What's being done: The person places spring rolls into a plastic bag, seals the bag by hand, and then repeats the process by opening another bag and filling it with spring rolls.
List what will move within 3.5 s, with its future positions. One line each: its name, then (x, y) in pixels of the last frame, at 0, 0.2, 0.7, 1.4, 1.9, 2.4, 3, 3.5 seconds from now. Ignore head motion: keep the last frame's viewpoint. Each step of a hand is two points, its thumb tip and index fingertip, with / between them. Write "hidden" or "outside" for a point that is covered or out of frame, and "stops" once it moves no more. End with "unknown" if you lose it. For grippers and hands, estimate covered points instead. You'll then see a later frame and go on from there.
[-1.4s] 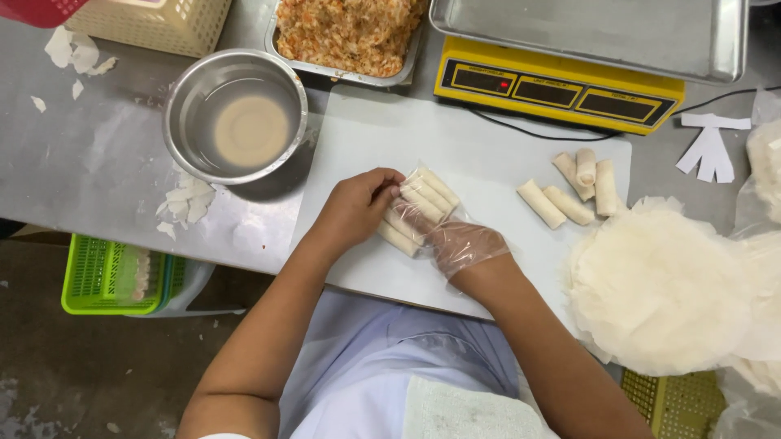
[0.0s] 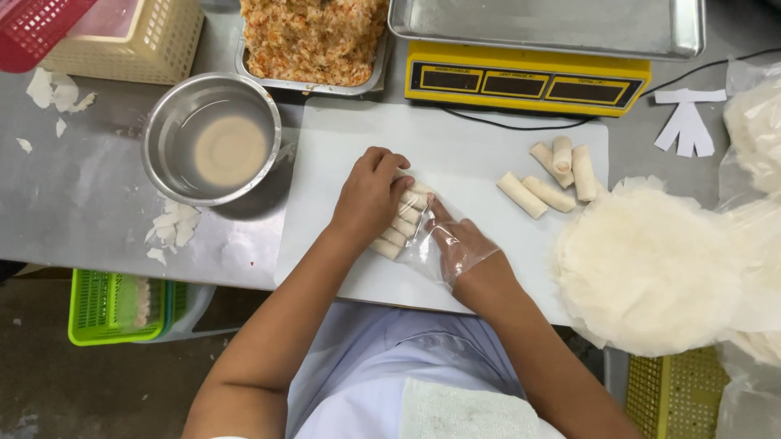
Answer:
left hand: (409, 177)/(404, 164) (413, 187)/(401, 167) (388, 199)/(384, 184) (381, 228)/(372, 197) (362, 223)/(363, 209) (379, 255)/(381, 233) (377, 226)/(372, 219) (423, 231)/(428, 183)
right hand: (445, 257)/(426, 235) (450, 252)/(434, 234) (441, 265)/(414, 256) (438, 277)/(405, 256) (437, 285)/(402, 266) (434, 276)/(404, 270) (435, 273)/(406, 255) (421, 279)/(408, 253)

